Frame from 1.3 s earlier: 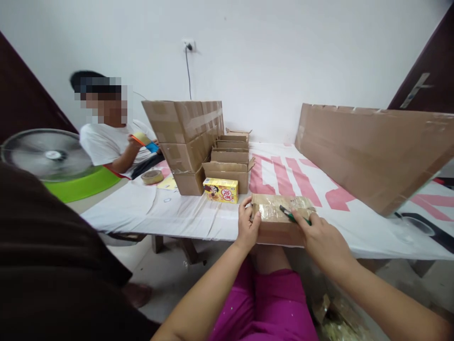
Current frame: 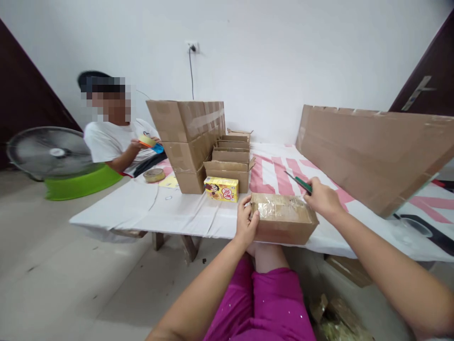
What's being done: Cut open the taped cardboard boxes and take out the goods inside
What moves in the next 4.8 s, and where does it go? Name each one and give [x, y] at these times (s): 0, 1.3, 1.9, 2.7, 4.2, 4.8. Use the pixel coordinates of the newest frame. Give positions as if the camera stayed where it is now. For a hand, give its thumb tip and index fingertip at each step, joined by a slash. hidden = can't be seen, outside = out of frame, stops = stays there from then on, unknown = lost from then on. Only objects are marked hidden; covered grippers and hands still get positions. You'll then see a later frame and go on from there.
green utility knife: [301, 183] [331, 223] [328, 221] [318, 223] [281, 208] [349, 208]
small taped cardboard box: [283, 219] [285, 220] [296, 241] [291, 252] [289, 237] [291, 235]
red snack bag: hidden hidden hidden [289, 245] [288, 229] [289, 230]
left hand: [257, 211]/[260, 208] [258, 218]/[260, 212] [262, 224]/[265, 220] [267, 229]/[262, 236] [269, 214]/[273, 207] [269, 214]/[272, 207]
right hand: [307, 194]/[307, 185] [331, 228]/[334, 223] [336, 226]/[322, 216] [327, 226]/[315, 219] [290, 216]/[287, 211] [333, 215]/[338, 212]

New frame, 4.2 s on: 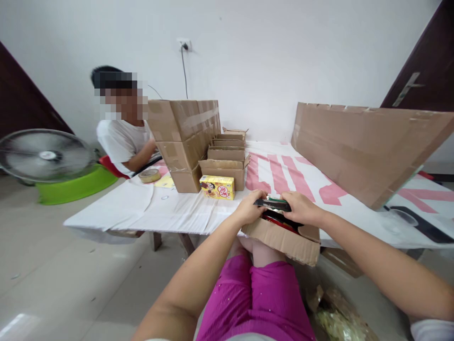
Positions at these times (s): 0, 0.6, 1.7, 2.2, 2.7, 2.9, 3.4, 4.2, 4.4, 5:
green utility knife: [275, 203] [338, 200] [338, 229] [327, 211] hidden hidden hidden hidden hidden hidden
small taped cardboard box: [282, 230] [284, 229] [283, 229] [284, 229] [284, 226] [285, 222] [283, 218] [283, 219] [279, 218] [276, 218]
left hand: [264, 209]/[267, 202] [263, 209]/[266, 203] [263, 210]/[266, 205] [263, 212]/[266, 206] [262, 213]/[264, 198] [260, 210]/[263, 191] [261, 187]/[258, 185] [276, 221]/[266, 224] [260, 213]/[256, 211] [262, 220]/[262, 198]
right hand: [284, 210]/[280, 206] [323, 207]/[328, 205] [342, 243]/[345, 235] [320, 214]/[321, 212] [310, 206]/[310, 205] [308, 201]/[307, 197] [294, 203]/[296, 187] [302, 199]/[292, 189] [316, 195]/[306, 188] [285, 215]/[285, 217]

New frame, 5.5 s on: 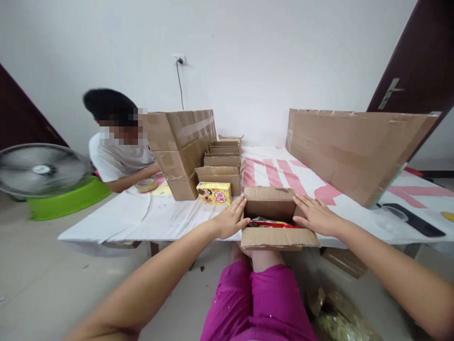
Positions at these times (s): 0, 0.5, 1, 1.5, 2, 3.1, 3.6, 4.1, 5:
small taped cardboard box: [275, 220] [274, 221] [277, 223] [277, 224] [248, 207] [253, 202] [253, 202] [251, 211] [215, 201]
red snack bag: [273, 224] [270, 222] [266, 227] [264, 223] [310, 168] [301, 160] [306, 169] [309, 206] [236, 230]
left hand: [249, 220]/[246, 200] [255, 241]/[249, 199] [254, 245]/[250, 202] [253, 249]/[249, 201] [228, 224]/[226, 191] [291, 165]/[285, 153] [285, 171]/[278, 160] [257, 222]/[261, 210] [222, 213]/[225, 194]
right hand: [294, 216]/[292, 199] [296, 206]/[293, 196] [283, 233]/[274, 222] [281, 232]/[275, 220] [314, 182]/[315, 172] unknown

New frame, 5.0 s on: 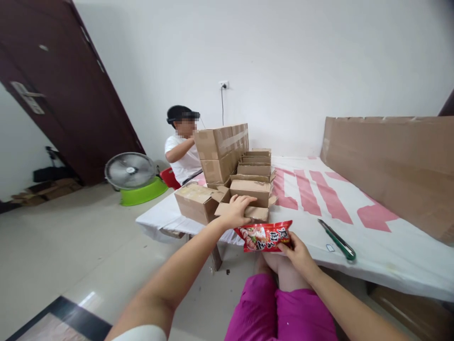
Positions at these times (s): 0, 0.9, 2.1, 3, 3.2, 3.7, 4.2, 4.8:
green utility knife: [338, 242] [338, 242] [338, 242] [338, 242] [338, 242] [340, 241] [308, 204] [295, 207]
small taped cardboard box: [246, 206] [247, 197] [256, 179] stops
red snack bag: [265, 237] [251, 216] [260, 188] stops
small taped cardboard box: [199, 204] [199, 204] [199, 204] [228, 214] [256, 217] [297, 227] stops
left hand: [251, 218]/[256, 200] [247, 230]/[239, 210] [260, 200]/[252, 184] [213, 198]/[203, 197] [240, 210]/[230, 200] [271, 225]/[273, 213] stops
right hand: [278, 242]/[278, 236] [269, 243]/[273, 230] [268, 246]/[269, 235] [264, 253]/[266, 232] [276, 274]/[275, 248] [335, 240]/[338, 232] [312, 206]/[310, 200] [299, 211]/[295, 206]

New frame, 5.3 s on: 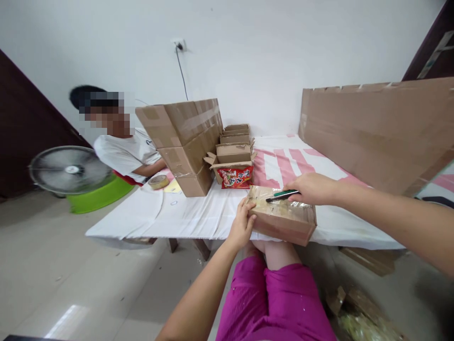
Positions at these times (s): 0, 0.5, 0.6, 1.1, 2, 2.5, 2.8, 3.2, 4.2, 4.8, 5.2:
green utility knife: [285, 195] [306, 197] [305, 183] [320, 180] [318, 217] [318, 217] hidden hidden [330, 203] [282, 241] [280, 237]
left hand: [255, 215]/[255, 205] [255, 214]/[255, 203] [255, 214]/[256, 204] [255, 215]/[255, 203] [254, 216]/[255, 203] [255, 215]/[255, 203] [260, 218]/[252, 200] [259, 211]/[256, 199] stops
right hand: [290, 199]/[286, 195] [310, 198]/[305, 195] [307, 190]/[301, 186] [326, 185]/[324, 178] [316, 218]/[316, 207] [315, 218]/[316, 207] [317, 218]/[316, 208] [317, 218]/[317, 209] [327, 207]/[327, 199] [288, 253]/[282, 234] [285, 249]/[280, 230]

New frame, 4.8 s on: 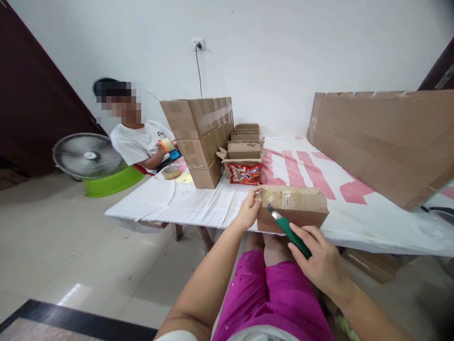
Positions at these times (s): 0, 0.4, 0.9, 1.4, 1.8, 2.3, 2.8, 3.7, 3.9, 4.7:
green utility knife: [289, 231] [287, 227] [289, 228] [288, 225] [290, 226] [288, 221] [294, 225] [289, 228] [287, 227] [283, 222]
left hand: [261, 199]/[262, 188] [262, 198]/[263, 190] [261, 199]/[262, 190] [262, 200]/[263, 191] [269, 207]/[265, 190] [269, 207]/[266, 190] [269, 206]/[265, 189] [267, 206]/[267, 194] stops
right hand: [294, 242]/[290, 224] [291, 238]/[288, 221] [293, 238]/[290, 221] [292, 236]/[289, 219] [292, 236]/[290, 219] [291, 231]/[290, 215] [296, 234]/[292, 220] [292, 236]/[289, 222] [294, 238]/[289, 220] [288, 236]/[284, 221]

